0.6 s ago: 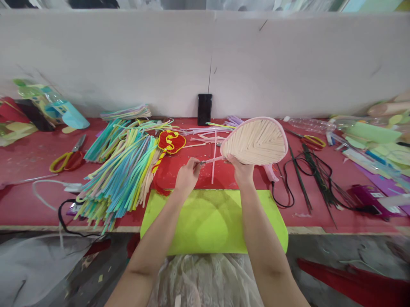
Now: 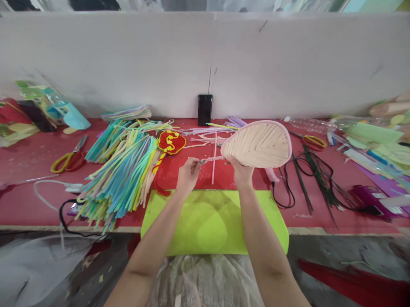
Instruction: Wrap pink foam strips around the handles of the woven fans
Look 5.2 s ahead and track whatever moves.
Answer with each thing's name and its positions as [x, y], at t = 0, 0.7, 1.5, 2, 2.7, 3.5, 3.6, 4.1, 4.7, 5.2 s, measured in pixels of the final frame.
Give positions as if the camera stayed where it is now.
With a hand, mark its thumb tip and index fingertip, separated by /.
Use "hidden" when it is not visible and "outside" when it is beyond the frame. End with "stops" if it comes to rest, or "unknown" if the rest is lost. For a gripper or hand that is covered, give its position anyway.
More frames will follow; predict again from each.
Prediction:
woven fan with pink rim: [258, 146] [254, 146] [247, 144] [249, 142] [255, 141] [257, 142] [257, 144] [258, 144] [252, 146] [252, 145]
pink foam strip: [202, 161] [206, 159] [209, 164] [211, 171] [206, 167] [203, 162] [203, 161] [203, 158] [206, 159] [208, 161]
left hand: [201, 163]/[201, 164] [204, 166]/[207, 166] [208, 168]/[207, 166] [204, 170]/[205, 169] [200, 165]/[199, 164] [199, 165]/[199, 163] [199, 165]/[199, 163] [201, 165]/[201, 163] [205, 166]/[205, 166] [205, 166]/[206, 165]
right hand: [228, 157]/[233, 152] [234, 152]/[235, 151] [235, 152]/[235, 153] [238, 154]/[240, 150] [231, 156]/[235, 152] [231, 155]/[234, 152] [231, 154]/[234, 151] [233, 153]/[238, 149] [238, 152]/[237, 151] [238, 152]/[238, 151]

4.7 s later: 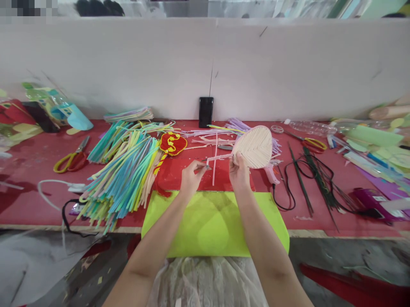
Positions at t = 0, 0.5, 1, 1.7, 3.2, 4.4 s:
pink foam strip: [208, 160] [209, 162] [214, 179] [210, 179] [203, 165] [207, 162]
left hand: [207, 167]/[206, 167] [206, 168]/[207, 167] [210, 179]/[211, 179] [204, 177]/[205, 176] [201, 166]/[200, 167] [204, 167]/[205, 168]
right hand: [238, 154]/[238, 153] [239, 153]/[239, 153] [239, 156]/[240, 154] [236, 163]/[238, 157] [229, 158]/[233, 154] [238, 154]/[238, 153]

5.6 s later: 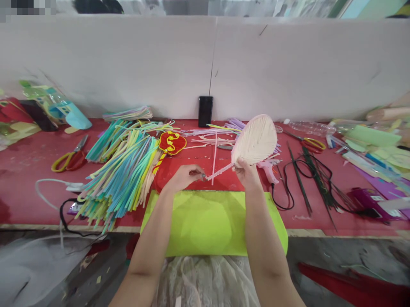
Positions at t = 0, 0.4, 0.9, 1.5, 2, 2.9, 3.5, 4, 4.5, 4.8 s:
woven fan with pink rim: [254, 142] [250, 143] [246, 145] [246, 146] [243, 152] [244, 146] [250, 143] [245, 144] [242, 147] [244, 152]
pink foam strip: [208, 178] [203, 173] [201, 172] [195, 163] [197, 158] [209, 169] [207, 177] [200, 171] [197, 168] [195, 163]
left hand: [203, 176]/[204, 176] [199, 170]/[201, 170] [197, 170]/[199, 171] [194, 164]/[194, 165] [196, 163]/[197, 162] [204, 171]/[206, 170] [203, 176]/[206, 177] [198, 171]/[198, 171] [195, 168]/[197, 169] [195, 163]/[194, 164]
right hand: [238, 160]/[239, 155] [228, 161]/[229, 158] [224, 163]/[224, 161] [222, 158]/[223, 155] [229, 155]/[229, 155] [236, 153]/[236, 152] [234, 160]/[234, 157] [223, 161]/[224, 158] [220, 162]/[218, 162] [218, 161]/[216, 162]

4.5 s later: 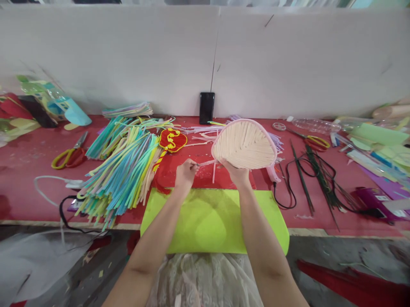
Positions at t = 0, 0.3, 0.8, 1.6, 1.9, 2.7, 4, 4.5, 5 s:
woven fan with pink rim: [245, 145] [246, 150] [253, 153] [241, 151] [245, 150] [253, 141] [260, 150] [248, 150] [243, 148]
pink foam strip: [197, 165] [195, 160] [192, 160] [202, 159] [201, 157] [205, 176] [199, 163] [204, 158] [209, 165]
left hand: [196, 166]/[198, 167] [195, 161]/[195, 161] [192, 156]/[190, 156] [202, 160]/[195, 159] [201, 160]/[197, 158] [200, 177]/[202, 174] [200, 161]/[197, 159] [204, 161]/[203, 158] [206, 168]/[209, 167]
right hand: [221, 160]/[220, 160] [219, 159]/[218, 159] [227, 156]/[228, 151] [232, 152]/[233, 150] [235, 152]/[235, 151] [234, 159]/[234, 157] [235, 152]/[244, 147] [237, 151]/[239, 151] [235, 152]/[237, 150]

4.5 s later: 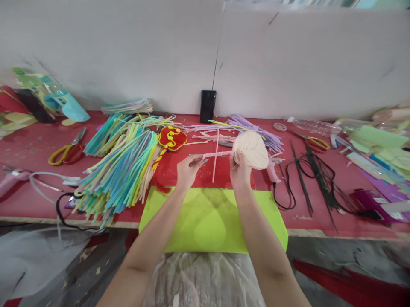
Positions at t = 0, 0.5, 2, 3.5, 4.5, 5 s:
woven fan with pink rim: [250, 150] [245, 148] [253, 146] [252, 148] [266, 142] [266, 141]
pink foam strip: [204, 157] [210, 164] [208, 163] stops
left hand: [204, 161]/[204, 157] [207, 167]/[210, 166] [207, 166]/[205, 161] [207, 166]/[209, 158] [207, 165]/[209, 163] [205, 166]/[208, 162]
right hand: [238, 151]/[240, 150] [236, 152]/[238, 150] [240, 152]/[242, 150] [239, 151]/[243, 150] [247, 151]/[248, 149] [245, 152]/[247, 149]

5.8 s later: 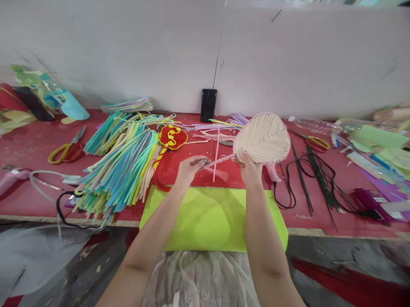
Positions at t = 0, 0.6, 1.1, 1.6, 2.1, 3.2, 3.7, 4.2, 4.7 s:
pink foam strip: [209, 165] [212, 165] [211, 165] [206, 161] [204, 160] [203, 157] [200, 156] stops

